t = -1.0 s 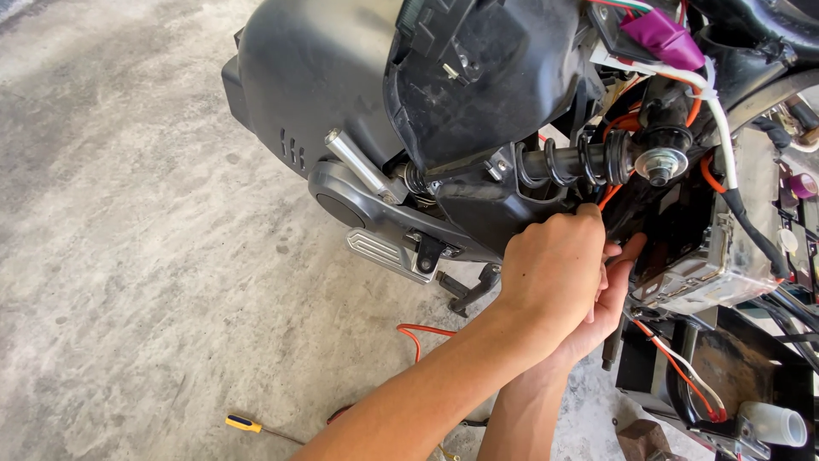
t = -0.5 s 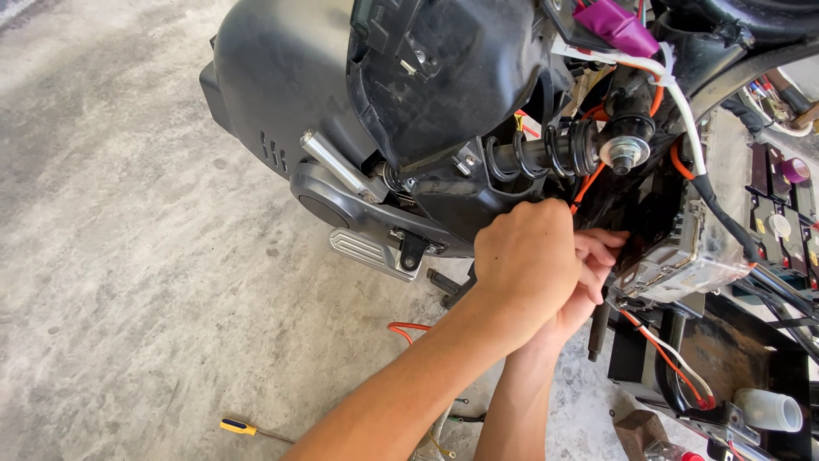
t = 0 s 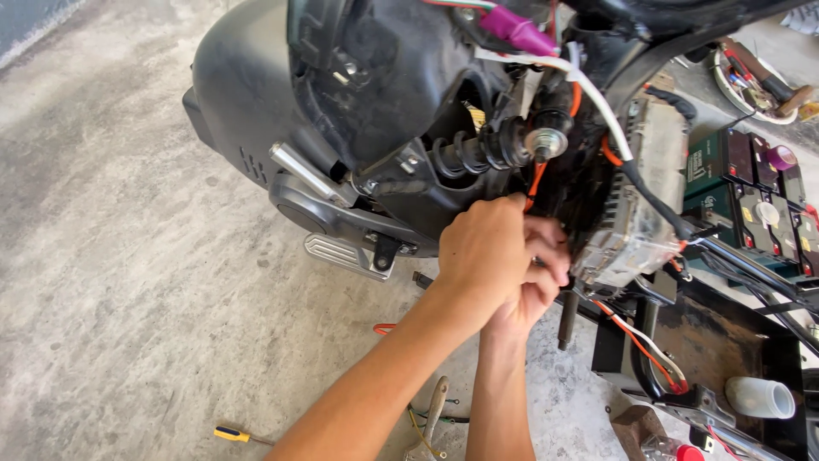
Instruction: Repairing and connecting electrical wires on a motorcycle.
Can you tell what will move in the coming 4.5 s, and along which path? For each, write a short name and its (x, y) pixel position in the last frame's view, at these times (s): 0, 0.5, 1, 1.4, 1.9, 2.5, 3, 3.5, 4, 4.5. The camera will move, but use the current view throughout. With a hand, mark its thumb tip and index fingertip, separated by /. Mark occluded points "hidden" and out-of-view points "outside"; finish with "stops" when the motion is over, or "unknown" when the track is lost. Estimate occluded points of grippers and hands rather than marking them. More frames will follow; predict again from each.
left hand: (523, 233)/(520, 226) (548, 225)/(537, 222) (552, 237)/(560, 232) (527, 246)/(534, 237) (554, 251)/(558, 245) (541, 240)/(550, 238) (541, 242)/(550, 239) (534, 246)/(549, 237) (536, 250)/(553, 237) (558, 254)/(547, 262)
right hand: (565, 250)/(567, 246) (563, 232)/(553, 225) (567, 234)/(557, 224) (565, 242)/(556, 223) (561, 245)/(556, 231) (565, 246)/(558, 237) (562, 246)/(557, 234) (562, 245)/(555, 233) (552, 246)/(547, 226) (550, 251)/(536, 226)

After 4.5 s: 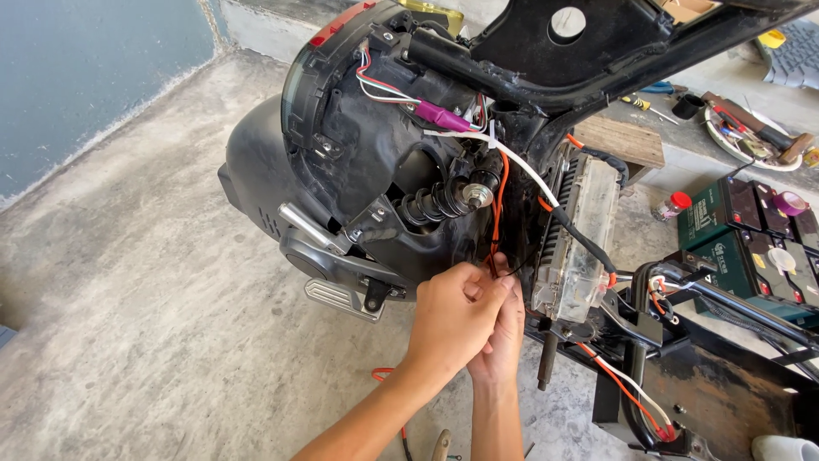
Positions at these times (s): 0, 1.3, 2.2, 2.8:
left hand: (500, 281)/(495, 289) (474, 282)/(469, 286) (483, 295)/(482, 292) (486, 305)/(478, 295)
right hand: (510, 283)/(497, 262) (519, 285)/(521, 272) (504, 295)/(517, 267) (499, 293)/(512, 266)

